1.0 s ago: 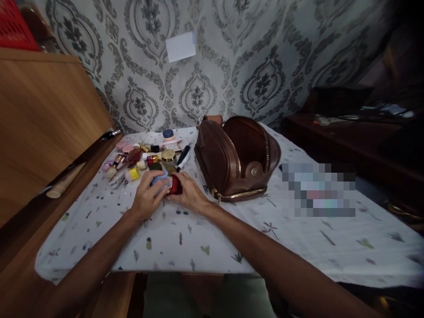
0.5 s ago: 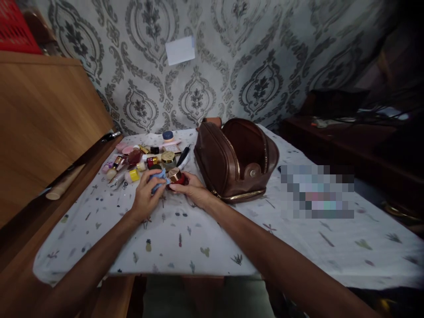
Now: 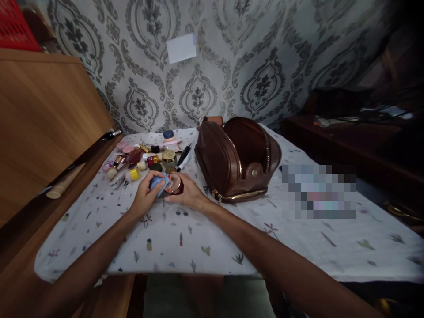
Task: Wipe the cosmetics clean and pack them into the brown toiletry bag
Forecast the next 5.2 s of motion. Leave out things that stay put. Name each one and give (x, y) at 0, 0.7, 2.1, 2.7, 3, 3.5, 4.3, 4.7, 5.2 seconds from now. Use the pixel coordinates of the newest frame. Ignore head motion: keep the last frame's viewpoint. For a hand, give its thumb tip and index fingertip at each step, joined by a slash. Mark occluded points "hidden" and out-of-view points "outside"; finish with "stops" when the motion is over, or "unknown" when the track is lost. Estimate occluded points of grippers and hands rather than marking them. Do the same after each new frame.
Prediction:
blue cleaning cloth: (158, 184) (160, 183) (164, 183) (165, 183) (161, 182) (161, 186) (161, 185) (159, 185) (166, 187)
red jar with rose-gold lid: (175, 184) (173, 186) (172, 187) (175, 185) (172, 187) (172, 190) (170, 197) (172, 190) (176, 177)
left hand: (163, 181)/(163, 179) (163, 176)/(165, 180) (167, 185)/(171, 179) (167, 188)/(174, 181) (164, 181)/(169, 177) (166, 185)/(170, 182) (167, 182)/(169, 187) (162, 177)/(166, 186) (165, 179)/(171, 177)
right hand: (164, 200)/(168, 177) (165, 198)/(167, 181) (172, 184)/(175, 174) (175, 193)/(175, 175) (175, 198)/(173, 180) (173, 200)/(175, 182) (174, 205)/(171, 187) (176, 190)/(174, 181) (178, 181)/(182, 173)

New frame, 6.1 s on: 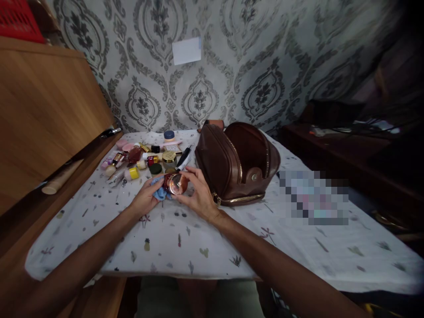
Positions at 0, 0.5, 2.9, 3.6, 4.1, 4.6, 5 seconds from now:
blue cleaning cloth: (159, 190) (158, 180) (208, 166) (211, 163) (212, 163) (179, 191) (153, 164)
red jar with rose-gold lid: (175, 184) (178, 186) (214, 148) hidden hidden hidden hidden
left hand: (165, 179)/(168, 176) (167, 181)/(165, 173) (209, 164)/(219, 148) (212, 163)/(224, 146) (214, 162)/(226, 144) (180, 189)/(187, 185) (156, 162)/(160, 156)
right hand: (172, 196)/(177, 173) (173, 196)/(175, 176) (210, 151)/(217, 145) unknown

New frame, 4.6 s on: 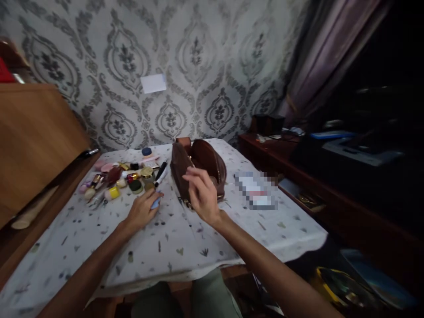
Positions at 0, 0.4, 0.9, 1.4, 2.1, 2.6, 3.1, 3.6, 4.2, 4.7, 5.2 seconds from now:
blue cleaning cloth: (156, 203) (132, 182) (149, 172) (112, 168) (131, 175) (131, 174) (124, 179) (133, 201) (146, 199) stops
red jar with yellow-gold lid: (132, 178) (132, 178) (132, 178) (132, 178) (133, 178) (134, 179) (137, 186) (140, 195) (153, 203) (154, 203) (151, 205)
left hand: (156, 201)/(163, 197) (134, 180)/(137, 174) (152, 174)/(149, 167) (114, 168)/(111, 167) (130, 177)/(133, 170) (132, 172)/(134, 169) (129, 181)/(127, 179) (140, 198)/(137, 194) (148, 200)/(153, 190) (152, 200)/(151, 189) (152, 200)/(147, 194)
right hand: (191, 183)/(181, 178) (158, 194)/(153, 190) (161, 195)/(157, 191) (159, 193)/(156, 191) (158, 194)/(155, 193) (158, 194)/(155, 193) (157, 195)/(154, 194) (147, 203)/(146, 195) (142, 215)/(145, 207) (145, 214)/(149, 201) (144, 215)/(147, 199)

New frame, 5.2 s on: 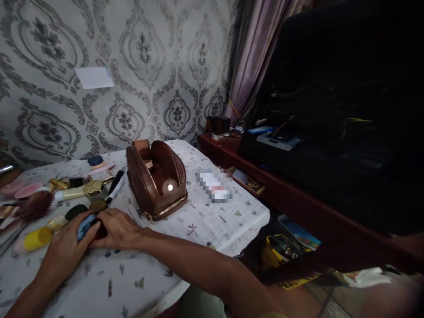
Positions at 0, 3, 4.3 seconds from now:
blue cleaning cloth: (85, 227) (81, 229) (71, 239)
red jar with yellow-gold lid: (99, 230) (97, 216) (92, 234)
left hand: (97, 223)/(93, 215) (88, 229)/(91, 206) (71, 217)/(94, 222)
right hand: (86, 247)/(92, 222) (86, 227)/(95, 219) (80, 249)/(85, 232)

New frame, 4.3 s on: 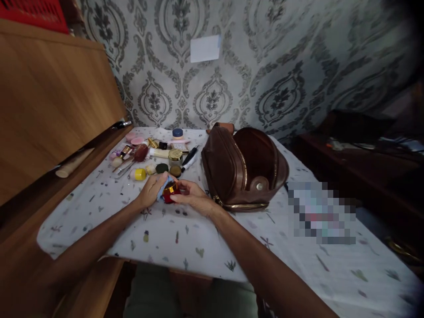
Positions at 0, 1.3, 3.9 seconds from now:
blue cleaning cloth: (163, 188) (162, 182) (214, 183)
red jar with yellow-gold lid: (172, 192) (171, 184) (235, 155)
left hand: (168, 172)/(176, 183) (160, 165)/(170, 172) (210, 179)/(234, 166)
right hand: (170, 200)/(170, 188) (168, 196)/(174, 175) (227, 150)/(233, 146)

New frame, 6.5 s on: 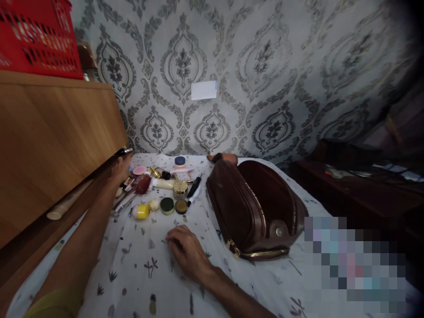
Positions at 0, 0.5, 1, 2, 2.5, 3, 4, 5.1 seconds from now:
blue cleaning cloth: hidden (134, 175) (137, 180) (144, 190) (162, 227) (166, 224) (174, 221) (184, 217)
pink round jar: hidden (140, 173) (143, 179) (150, 195) (175, 230) (168, 231) (177, 232) (181, 238)
dark red bottle: (142, 184) (142, 185) (146, 189) (154, 200) stops
left hand: (129, 171)/(131, 163) (133, 180)/(139, 168) unknown
right hand: (173, 243)/(165, 243) (172, 243)/(165, 244) (172, 244)/(164, 245) (170, 245)/(163, 246) (169, 241)/(174, 213) (167, 244)/(167, 223) (171, 243)/(175, 225) (179, 252)/(178, 225)

